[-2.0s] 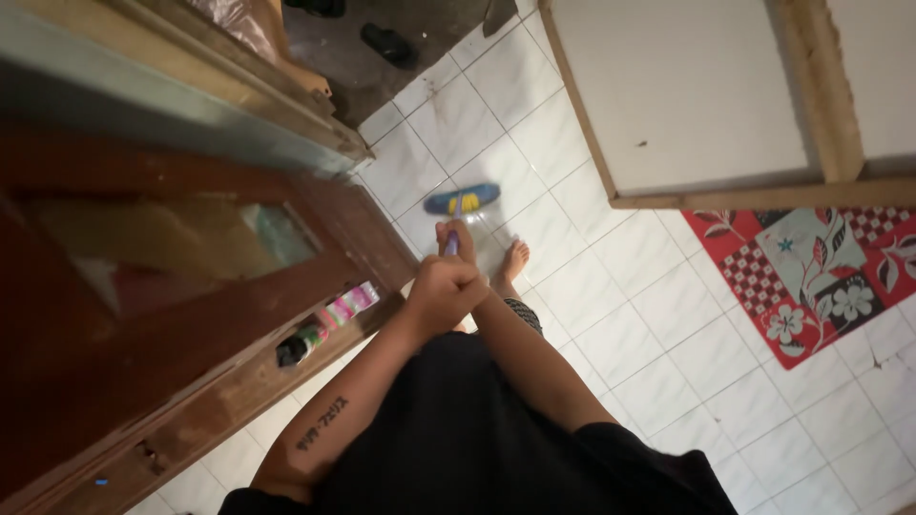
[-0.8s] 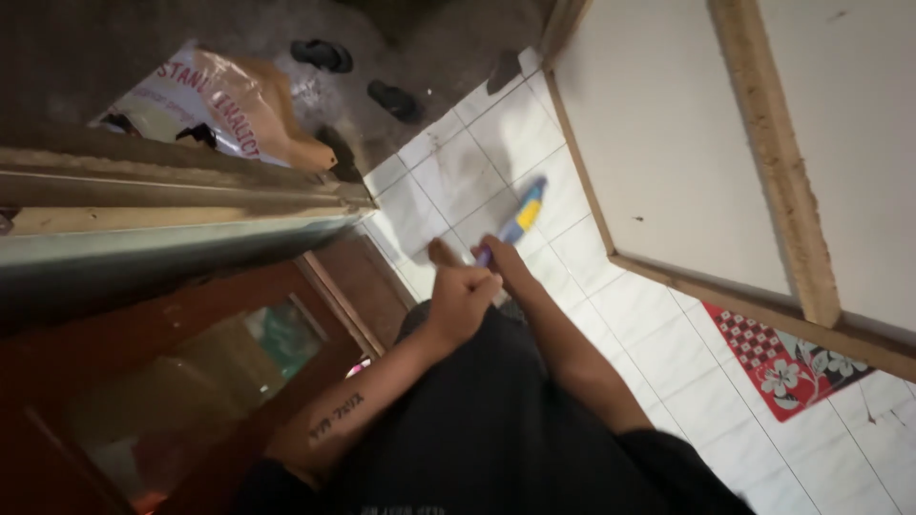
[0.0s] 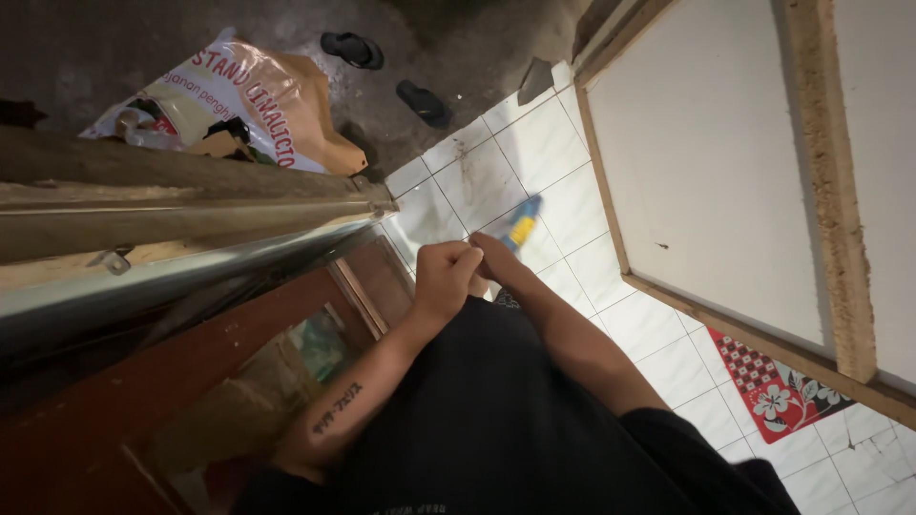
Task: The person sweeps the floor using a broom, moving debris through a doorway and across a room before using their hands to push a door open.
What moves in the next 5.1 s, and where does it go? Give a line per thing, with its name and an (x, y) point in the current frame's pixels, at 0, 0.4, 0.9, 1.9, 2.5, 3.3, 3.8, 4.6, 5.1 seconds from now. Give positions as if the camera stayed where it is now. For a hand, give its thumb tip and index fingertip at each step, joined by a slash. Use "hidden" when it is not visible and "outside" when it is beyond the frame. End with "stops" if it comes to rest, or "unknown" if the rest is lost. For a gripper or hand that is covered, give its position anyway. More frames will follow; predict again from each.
broom with purple handle and blue head: (508, 243) (496, 240) (449, 199) (486, 252) (465, 215) (488, 185) (514, 61) outside (555, 54)
left hand: (476, 254)/(470, 280) (455, 250)/(447, 272) (487, 249)/(471, 271) (544, 255)/(537, 288) (520, 250)/(521, 281) (573, 226)/(569, 263) (607, 103)/(564, 127) (563, 22)/(520, 20) (565, 30)/(545, 43)
right hand: (467, 252)/(472, 250) (450, 259)/(460, 248) (443, 186)/(443, 195) (498, 290)/(499, 286) (457, 232)/(466, 224) (486, 217)/(491, 212) (501, 122)/(511, 122) (520, 18)/(530, 23) (532, 79)/(538, 92)

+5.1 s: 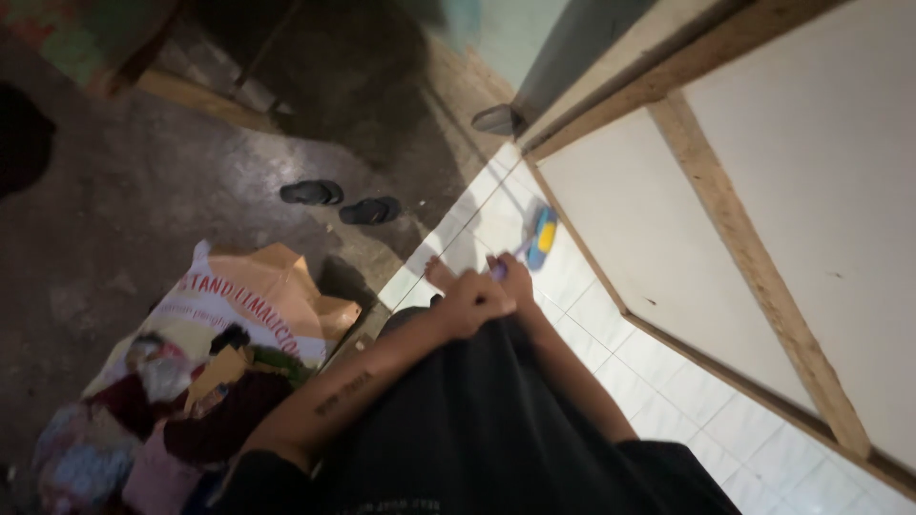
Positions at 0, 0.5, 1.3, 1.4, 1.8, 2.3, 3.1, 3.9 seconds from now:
broom with purple handle and blue head: (504, 267) (435, 210) (330, 176) (312, 185) (277, 212) (255, 217) (263, 200) (220, 265)
left hand: (508, 303)/(494, 308) (483, 293)/(454, 313) (406, 218)/(391, 256) (387, 232)/(374, 266) (323, 260)/(322, 284) (288, 270)/(290, 292) (298, 277)/(288, 298) (270, 320)/(257, 357)
right hand: (489, 260)/(498, 268) (423, 218)/(436, 220) (360, 202)/(369, 193) (350, 209)/(356, 199) (316, 220)/(324, 209) (305, 227)/(312, 216) (305, 210)/(310, 195) (270, 283)/(280, 273)

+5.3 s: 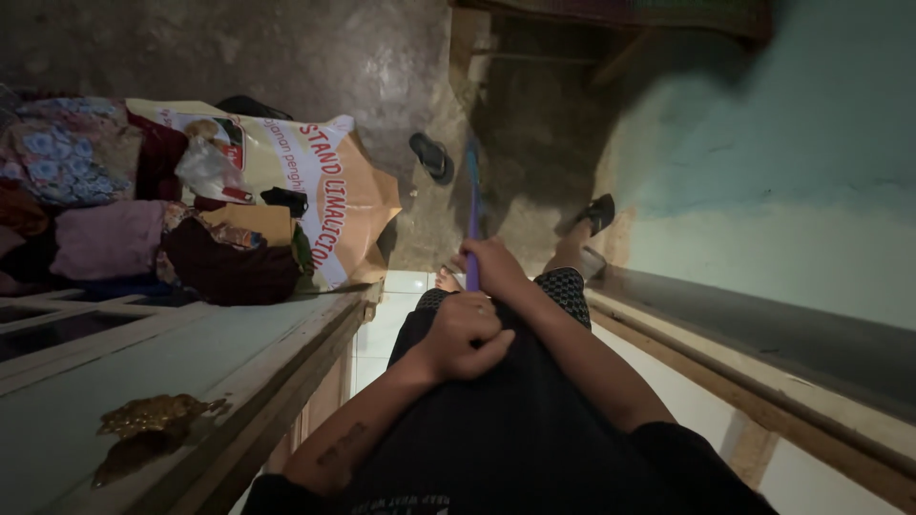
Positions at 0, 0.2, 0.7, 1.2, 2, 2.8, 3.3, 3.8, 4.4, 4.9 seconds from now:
broom with purple handle and blue head: (472, 243) (467, 247) (458, 224) (478, 217) (644, 208) (498, 189) (379, 32) outside outside outside
left hand: (509, 335)/(474, 344) (506, 343)/(471, 355) (514, 332)/(482, 346) (515, 317)/(485, 329) (679, 272)/(658, 280) (583, 269)/(561, 275) (451, 52)/(431, 59) outside outside outside
right hand: (453, 260)/(462, 259) (449, 267)/(457, 266) (433, 239)/(444, 238) (447, 239)/(455, 238) (602, 214)/(600, 221) (479, 207)/(493, 205) (385, 81)/(395, 83) outside outside outside

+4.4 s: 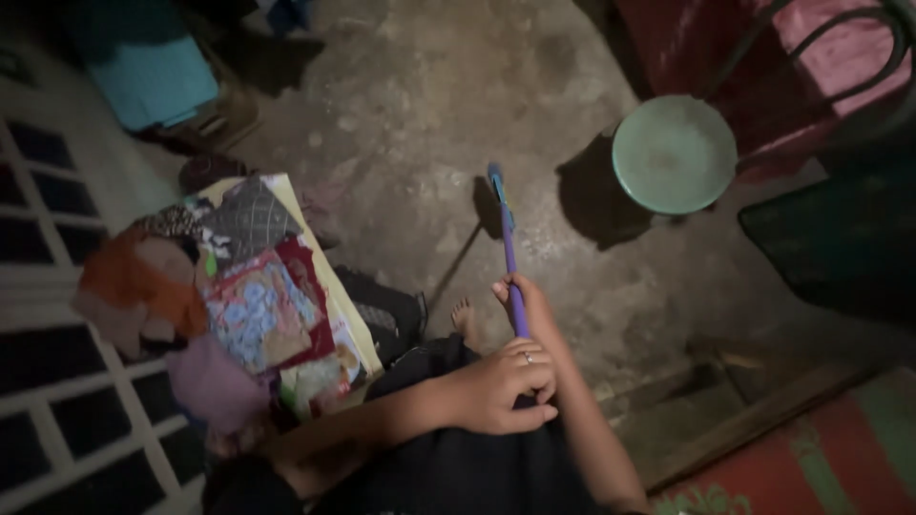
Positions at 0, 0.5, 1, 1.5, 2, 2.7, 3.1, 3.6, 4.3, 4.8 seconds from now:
broom with purple handle and blue head: (511, 269) (508, 46) outside outside outside outside hidden hidden hidden hidden
left hand: (554, 415)/(537, 398) (547, 89)/(523, 83) outside outside outside outside outside outside outside outside
right hand: (496, 282)/(503, 286) (492, 106)/(494, 107) outside outside outside outside outside outside outside outside

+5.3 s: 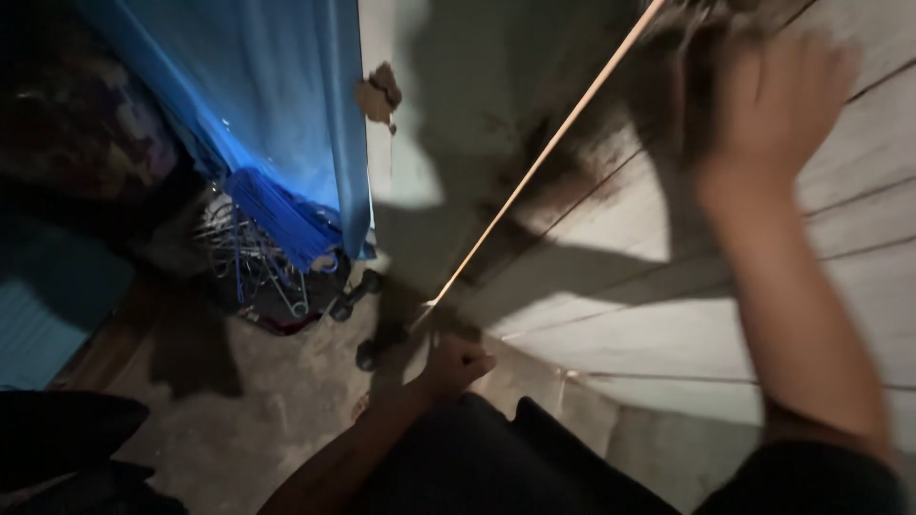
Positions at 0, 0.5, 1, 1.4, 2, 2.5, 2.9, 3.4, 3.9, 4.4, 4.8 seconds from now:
broom with purple handle and blue head: hidden (411, 364) (384, 412) (386, 458) outside outside outside outside outside outside outside
worn wooden plank door: (673, 200) (645, 233) (623, 299) (658, 376) outside outside (600, 510) stops
left hand: (491, 361)/(465, 370) (429, 399)/(414, 408) (380, 442)/(350, 455) (386, 508)/(351, 505) outside outside outside outside outside outside outside
right hand: (693, 90)/(699, 86) (511, 232)/(524, 242) (496, 282)/(511, 294) (482, 426)/(498, 432) outside outside outside outside outside outside outside

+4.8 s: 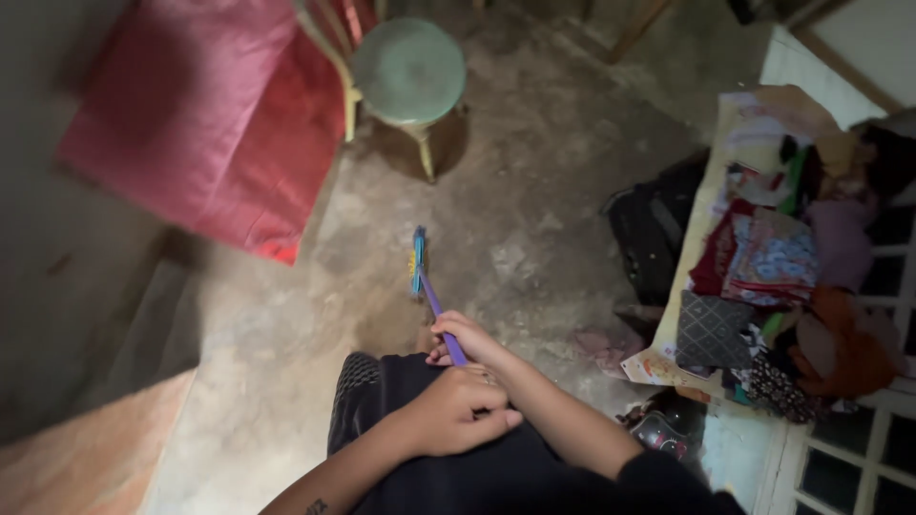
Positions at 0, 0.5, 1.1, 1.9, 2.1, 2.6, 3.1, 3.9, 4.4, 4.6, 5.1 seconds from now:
broom with purple handle and blue head: (437, 312) (582, 180) (747, 9) outside outside outside outside outside outside outside outside
left hand: (514, 423)/(475, 420) (657, 239)/(621, 226) outside outside outside outside outside outside outside outside outside
right hand: (436, 324)/(436, 321) (564, 217)/(551, 213) (710, 76)/(685, 73) (770, 30)/(770, 31) (794, 16)/(796, 16) outside outside outside outside outside outside

